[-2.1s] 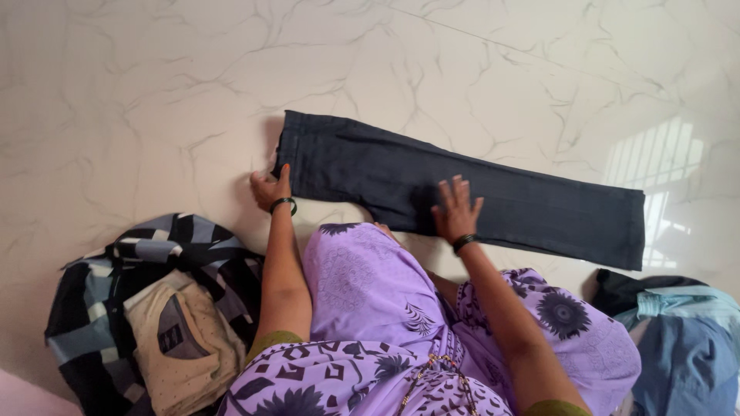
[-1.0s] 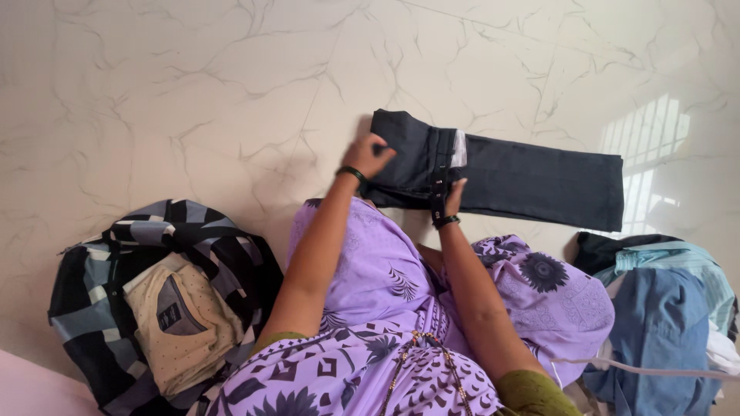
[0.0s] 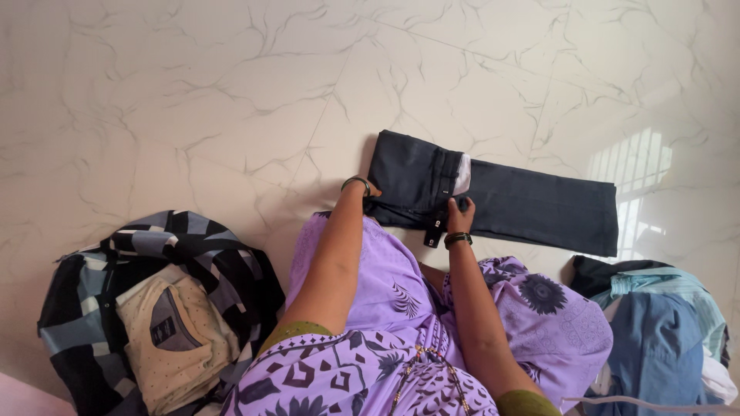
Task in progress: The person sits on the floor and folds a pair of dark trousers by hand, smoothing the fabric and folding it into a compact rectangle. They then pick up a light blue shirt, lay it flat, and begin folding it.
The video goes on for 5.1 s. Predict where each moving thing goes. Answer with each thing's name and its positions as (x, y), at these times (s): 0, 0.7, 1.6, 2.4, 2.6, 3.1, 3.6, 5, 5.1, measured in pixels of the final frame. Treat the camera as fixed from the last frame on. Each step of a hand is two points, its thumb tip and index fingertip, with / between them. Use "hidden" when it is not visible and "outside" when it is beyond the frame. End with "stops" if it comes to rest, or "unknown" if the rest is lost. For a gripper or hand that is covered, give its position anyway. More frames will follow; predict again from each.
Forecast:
dark trousers: (489, 198) (492, 200) (489, 197) (494, 203) (499, 201) (499, 196) (489, 199) (449, 186) (449, 187)
left hand: (385, 192)/(366, 178) (382, 196)/(364, 181) (374, 196)/(354, 181) (399, 210)/(390, 155) (403, 210)/(390, 154) (400, 203)/(386, 150) (414, 237)/(426, 184) (431, 231)/(436, 193) (431, 230)/(436, 192)
right hand: (448, 192)/(467, 185) (386, 182)/(383, 160) (436, 179)/(449, 157) (409, 172)/(419, 147) (426, 167)/(438, 143) (532, 196)/(547, 170) (590, 234)/(623, 249) (482, 212)/(479, 197) (478, 219)/(472, 204)

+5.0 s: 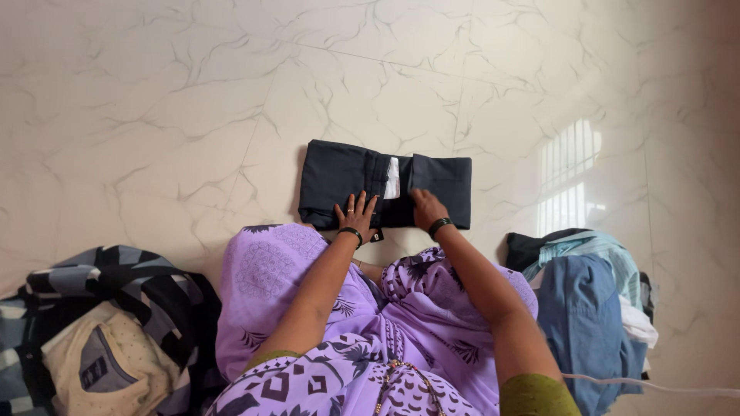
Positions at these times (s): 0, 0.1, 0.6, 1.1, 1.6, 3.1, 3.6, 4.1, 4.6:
left hand: (376, 233)/(375, 196) (376, 233)/(375, 196) (406, 236)/(411, 202) (417, 241)/(419, 214) (416, 240)/(418, 212) (420, 243)/(422, 212) (419, 241)/(427, 217) (418, 245)/(422, 227) (416, 242)/(419, 220)
right hand: (419, 208)/(414, 194) (417, 215)/(409, 201) (417, 197)/(416, 188) (415, 191)/(418, 170) (435, 171)/(445, 152) (414, 171)/(428, 153) (439, 172)/(443, 165) (412, 183)/(424, 161) (403, 172)/(419, 157)

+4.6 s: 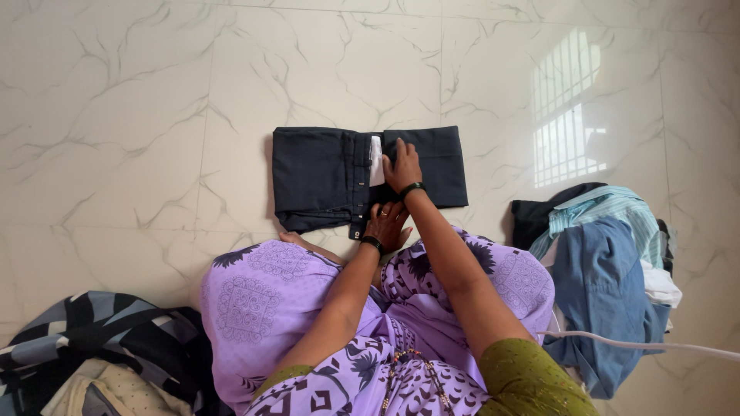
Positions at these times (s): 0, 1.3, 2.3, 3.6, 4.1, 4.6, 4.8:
dark trousers: (369, 174) (369, 172) (358, 174) (392, 179) (398, 176) (398, 176) (390, 178)
left hand: (409, 230)/(409, 207) (385, 208)/(368, 174) (415, 231)/(401, 193) (335, 227)/(336, 185) (321, 214)/(323, 179) (311, 195)/(320, 173) (304, 198)/(297, 169)
right hand: (385, 158)/(400, 139) (446, 174)/(454, 167) (327, 190)/(337, 159) (466, 186)/(453, 172) (455, 182)/(450, 183) (453, 188)/(446, 186) (453, 188)/(448, 187)

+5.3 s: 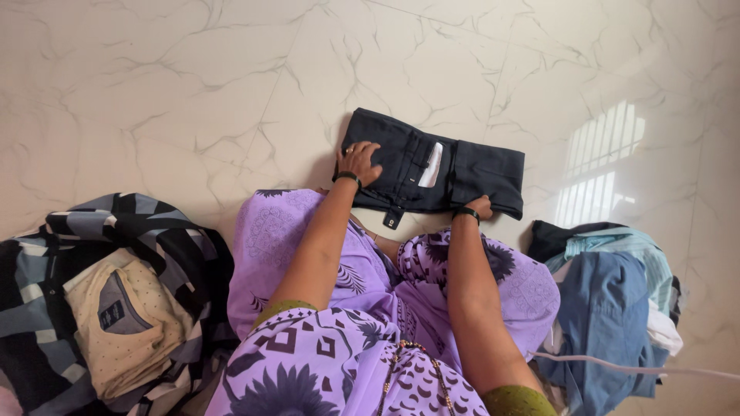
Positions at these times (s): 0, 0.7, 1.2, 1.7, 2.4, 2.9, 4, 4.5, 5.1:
dark trousers: (431, 170) (430, 173) (428, 167) (426, 172) (389, 161) (383, 160) (385, 173) stops
left hand: (376, 170)/(377, 146) (371, 128)/(367, 120) (369, 125)/(369, 96) (431, 193)/(432, 163) (417, 219)/(418, 195) (408, 240)/(408, 225) (390, 190)/(383, 165) (390, 198)/(385, 150) (398, 191)/(385, 142)
right hand: (490, 192)/(481, 199) (497, 195)/(494, 205) (493, 191)/(494, 198) (494, 188)/(485, 185) (370, 185)/(361, 158) (355, 200)/(355, 172) (405, 191)/(423, 169) (384, 170)/(393, 147) (395, 160)/(412, 139)

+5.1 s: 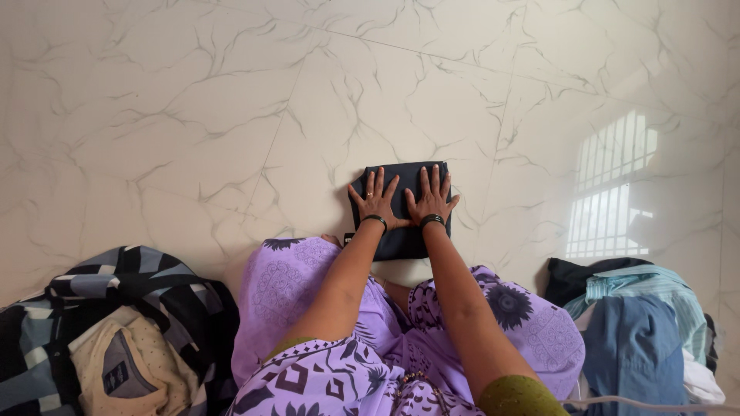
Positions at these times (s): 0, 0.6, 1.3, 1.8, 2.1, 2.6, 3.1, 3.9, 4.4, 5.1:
dark trousers: (400, 209) (407, 211) (407, 221) (407, 217) (408, 213) (410, 214) (412, 216) (418, 210) (421, 213) (438, 195)
left hand: (413, 227)/(396, 175) (403, 207)/(393, 183) (417, 227)/(403, 183) (391, 203)/(382, 178) (381, 207)/(374, 186) (421, 245)/(418, 213) (415, 238)/(419, 214) (422, 237)/(426, 211) (436, 248)/(432, 217) (407, 220)/(405, 194)
right hand: (407, 193)/(424, 170) (422, 209)/(442, 187) (420, 205)/(433, 184) (428, 206)/(443, 186) (445, 212)/(461, 198) (406, 221)/(414, 199) (416, 219)/(430, 202) (395, 215)/(398, 194) (404, 182)/(412, 160) (463, 175)/(459, 175)

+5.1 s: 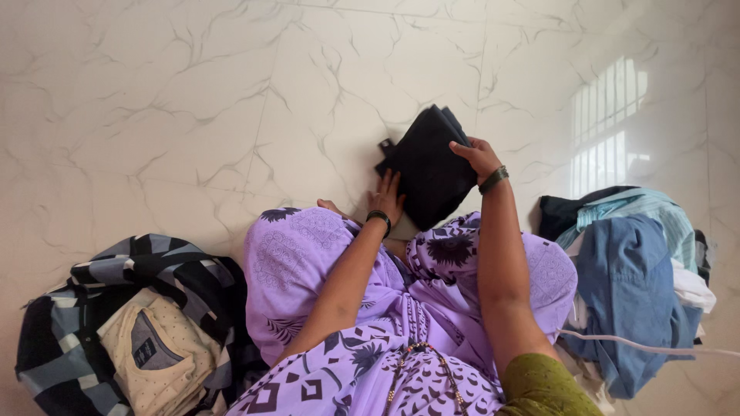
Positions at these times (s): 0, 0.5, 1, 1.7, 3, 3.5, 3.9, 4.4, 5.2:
dark trousers: (430, 168) (410, 177) (411, 179) (407, 184) (333, 165) (103, 246) (151, 311) (131, 313) (138, 349)
left hand: (403, 197)/(398, 171) (369, 162)/(373, 167) (399, 179)/(390, 156) (403, 192)/(378, 166) (327, 155)/(333, 149) (103, 283)/(103, 258) (131, 340)/(156, 338) (134, 342)/(92, 375) (190, 320)/(137, 335)
right hand: (452, 143)/(449, 144) (378, 217)/(377, 206) (407, 170)/(405, 154) (414, 166)/(424, 144) (438, 173)/(439, 176) (431, 171)/(433, 172) (428, 175)/(431, 177) (423, 172)/(427, 174) (422, 176)/(431, 170)

